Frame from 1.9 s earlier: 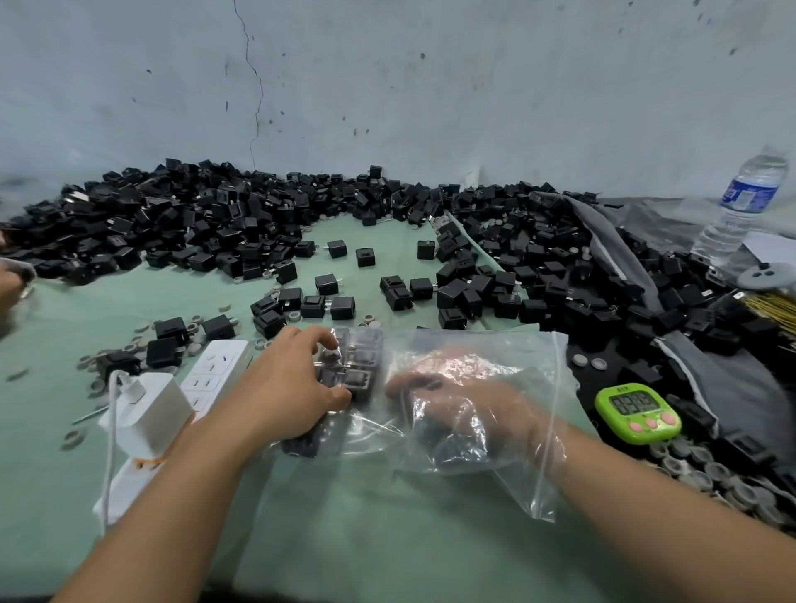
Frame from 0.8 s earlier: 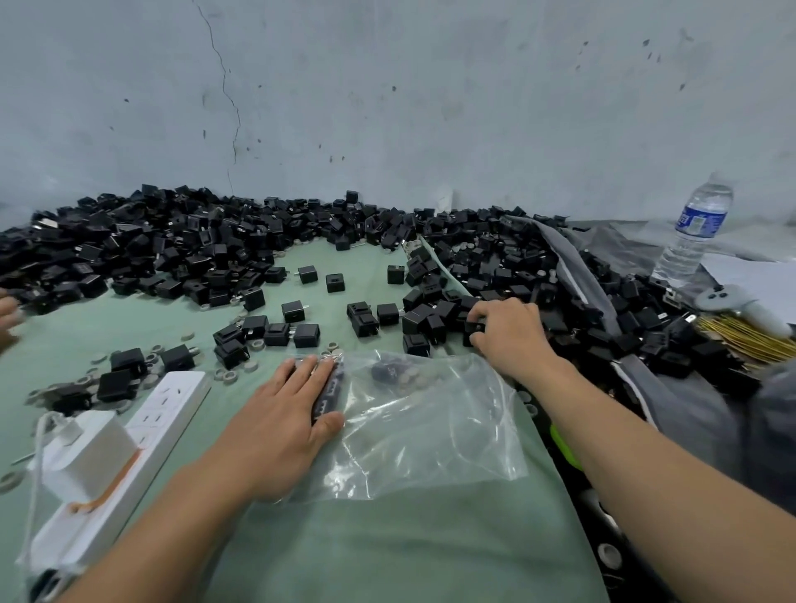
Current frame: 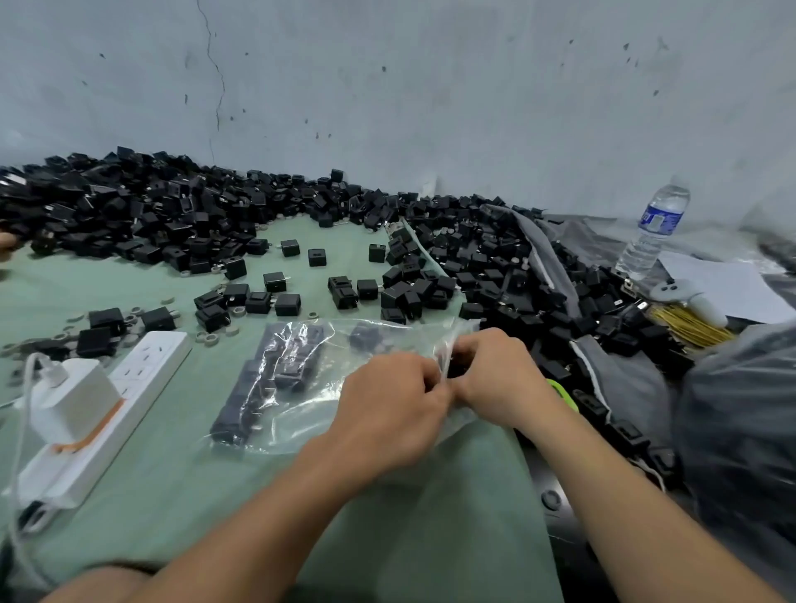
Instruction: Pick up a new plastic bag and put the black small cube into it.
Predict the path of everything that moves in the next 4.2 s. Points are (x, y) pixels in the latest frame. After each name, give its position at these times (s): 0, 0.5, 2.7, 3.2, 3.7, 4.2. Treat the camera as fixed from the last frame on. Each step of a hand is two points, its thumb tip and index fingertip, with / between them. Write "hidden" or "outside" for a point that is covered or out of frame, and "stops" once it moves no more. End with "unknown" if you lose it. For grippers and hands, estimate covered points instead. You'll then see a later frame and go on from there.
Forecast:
clear plastic zip bag: (342, 385) (350, 389) (364, 402) stops
small black cube: (458, 363) hidden (301, 410) (284, 413) (278, 413) (278, 413)
left hand: (450, 378)/(425, 405) (457, 383)/(446, 412) (316, 317)/(320, 330) (296, 375)/(272, 361) (298, 375)/(278, 373) (292, 373)/(280, 371)
right hand: (441, 386)/(441, 382) (425, 399)/(427, 424) (356, 405)/(314, 401) (359, 414)/(330, 385) (320, 413)/(313, 403) (296, 393)/(323, 397)

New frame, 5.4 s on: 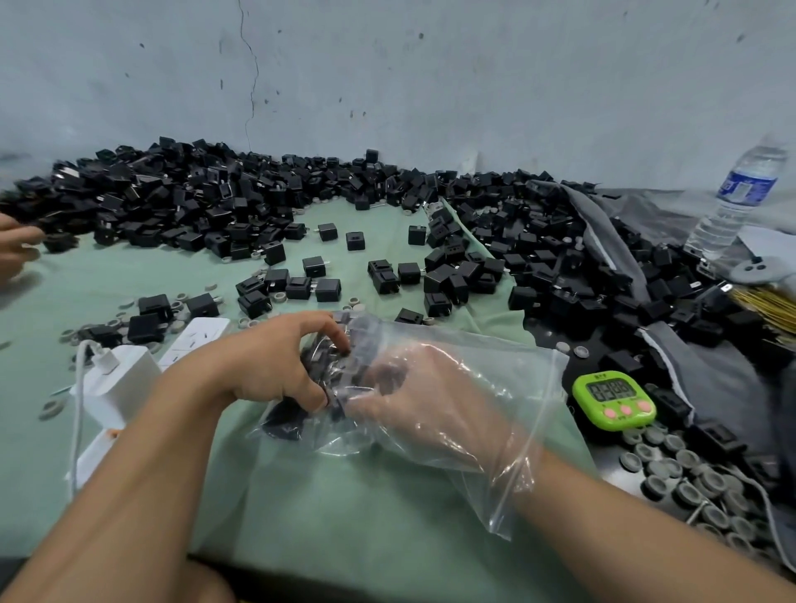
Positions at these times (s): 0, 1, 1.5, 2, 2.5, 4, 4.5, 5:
clear plastic zip bag: (417, 398) (419, 393) (421, 397) (428, 367) (439, 363) (415, 358) (422, 378) (426, 380)
small black cube: hidden hidden hidden hidden (544, 282) hidden (397, 401) (362, 411)
left hand: (320, 410)/(351, 350) (328, 417)/(359, 303) (330, 409)/(374, 315) (361, 374)/(374, 312) (384, 356)/(364, 303) (542, 380)/(544, 378) (365, 307)/(372, 290) (382, 328)/(394, 313)
right hand: (345, 398)/(361, 404) (404, 386)/(407, 397) (344, 389)/(345, 399) (455, 358)/(430, 353) (553, 290)/(534, 277) unknown

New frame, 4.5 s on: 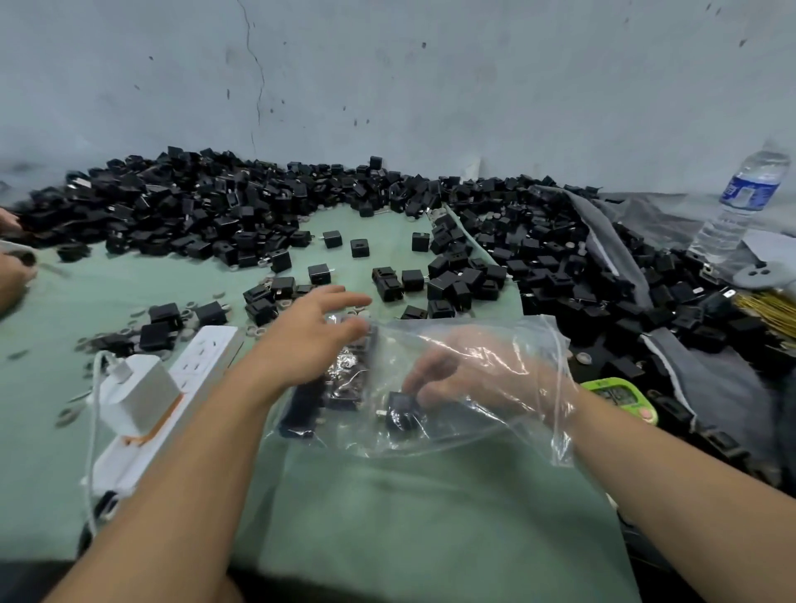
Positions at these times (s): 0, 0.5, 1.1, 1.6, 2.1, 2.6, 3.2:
clear plastic zip bag: (425, 385) (430, 388) (421, 397) (427, 394) (438, 376) (443, 376) (446, 379)
small black cube: (400, 412) (366, 419) (332, 428) (353, 429) stops
left hand: (369, 316)/(376, 299) (386, 336)/(398, 321) (344, 328)/(358, 315) (365, 337)/(375, 306) (370, 347)/(366, 302) (398, 360)/(367, 304) (400, 352)/(370, 299)
right hand: (428, 399)/(407, 404) (380, 414)/(388, 417) (355, 418)/(379, 427) (388, 403)/(396, 405) (461, 364)/(446, 345) (448, 286)/(472, 305) (476, 275)/(468, 248)

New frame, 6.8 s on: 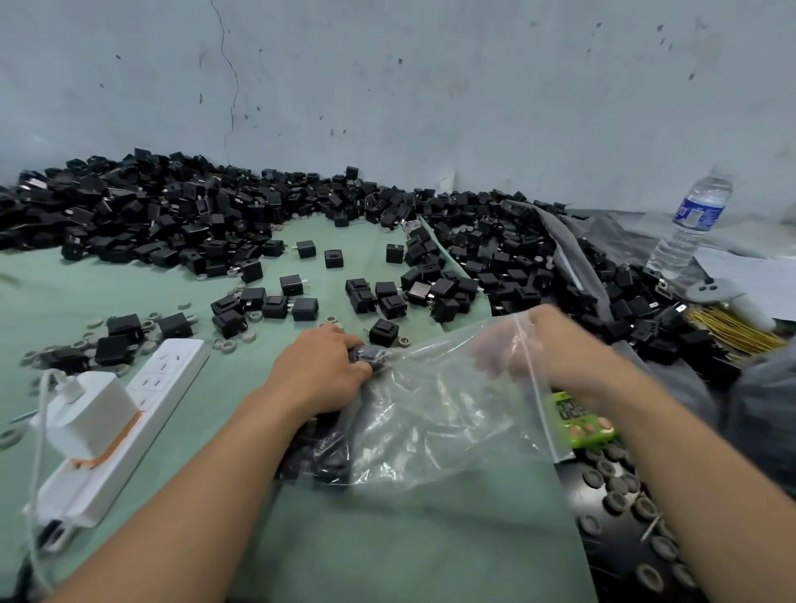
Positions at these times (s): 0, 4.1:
left hand: (370, 357)/(367, 345) (389, 379)/(384, 331)
right hand: (489, 363)/(472, 363) (480, 414)/(466, 407)

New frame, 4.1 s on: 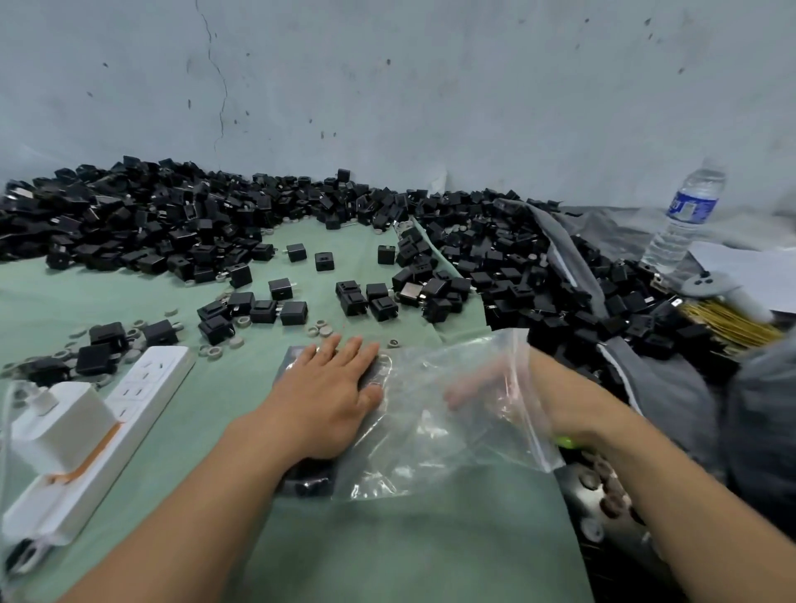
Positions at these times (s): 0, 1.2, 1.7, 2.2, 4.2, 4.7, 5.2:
clear plastic zip bag: (420, 416) (407, 409) (379, 408) (391, 413) (409, 401) (404, 401) (427, 399)
small black cube: hidden (543, 369) (458, 395) (386, 417) (373, 392) hidden hidden
left hand: (380, 382)/(375, 332) (473, 356)/(431, 390) (505, 375)/(480, 403) (328, 363)/(340, 332) (376, 361)/(369, 312) (346, 320)/(368, 323) (391, 374)/(381, 323)
right hand: (473, 416)/(459, 408) (517, 401)/(509, 385) unknown

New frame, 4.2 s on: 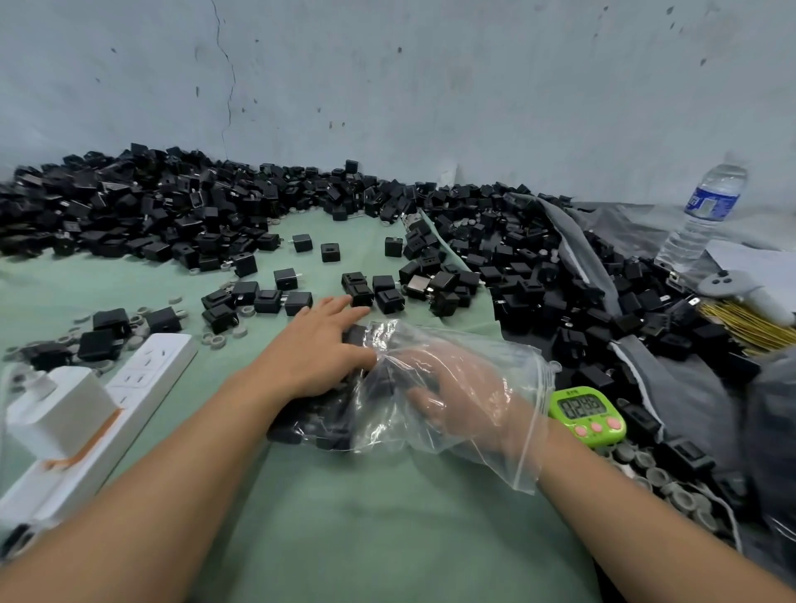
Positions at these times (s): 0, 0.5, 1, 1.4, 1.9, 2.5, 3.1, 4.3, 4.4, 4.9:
clear plastic zip bag: (413, 395) (408, 395) (432, 394) (427, 389) (414, 386) (387, 382) (389, 381) (392, 382) (394, 381) (397, 388)
small black cube: (377, 385) hidden hidden hidden hidden (365, 372) (365, 372) (365, 372) (365, 372) hidden
small black cube: hidden hidden hidden hidden hidden (513, 383) hidden (402, 386) (399, 377) (391, 405)
left hand: (380, 354)/(374, 304) (351, 312)/(373, 315) (396, 368)/(386, 316) (391, 363)/(389, 315) (374, 386)/(391, 320) (525, 397)/(479, 422) (492, 390)/(494, 406) (347, 386)/(354, 380) (348, 387)/(355, 382) (362, 373)/(362, 380)

